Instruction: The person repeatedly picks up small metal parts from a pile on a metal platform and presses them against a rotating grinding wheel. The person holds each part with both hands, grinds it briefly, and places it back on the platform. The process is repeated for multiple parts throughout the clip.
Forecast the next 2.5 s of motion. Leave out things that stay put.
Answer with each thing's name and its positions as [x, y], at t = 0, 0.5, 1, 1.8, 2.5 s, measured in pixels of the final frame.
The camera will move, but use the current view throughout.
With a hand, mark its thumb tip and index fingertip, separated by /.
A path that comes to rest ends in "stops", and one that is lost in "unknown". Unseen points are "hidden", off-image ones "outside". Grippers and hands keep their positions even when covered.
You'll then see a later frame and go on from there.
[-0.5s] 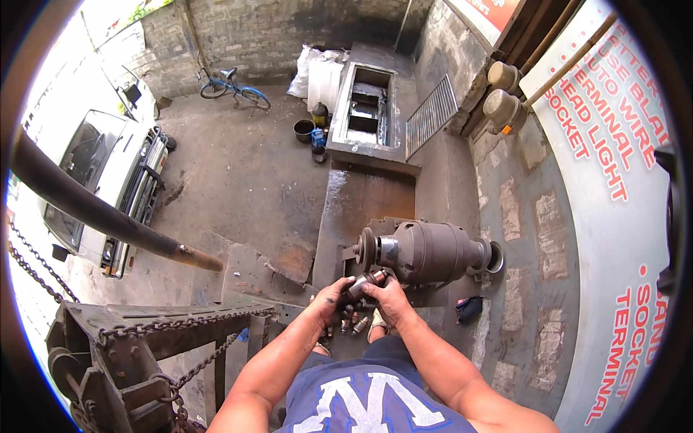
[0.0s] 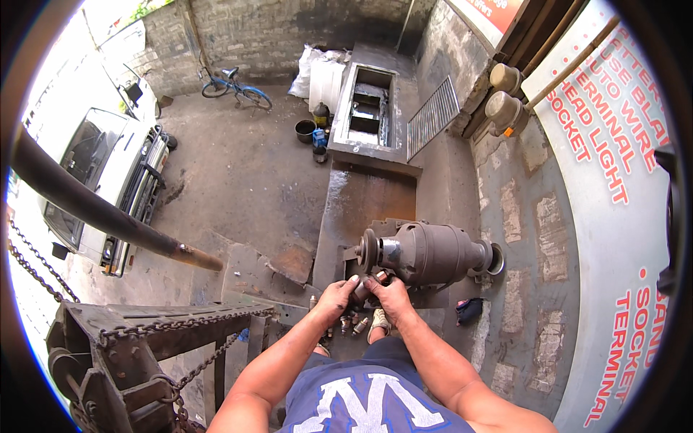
cylindrical metal part: [365, 288] [364, 288] [362, 304] [334, 382] [358, 383]
left hand: [356, 277]/[362, 288] [350, 278]/[363, 292] [348, 302]/[361, 307] [331, 394]/[331, 381] [359, 400]/[347, 390]
right hand: [364, 285]/[368, 280] [361, 288]/[370, 279] [362, 316]/[368, 291] [408, 263]/[404, 273] [351, 381]/[352, 379]

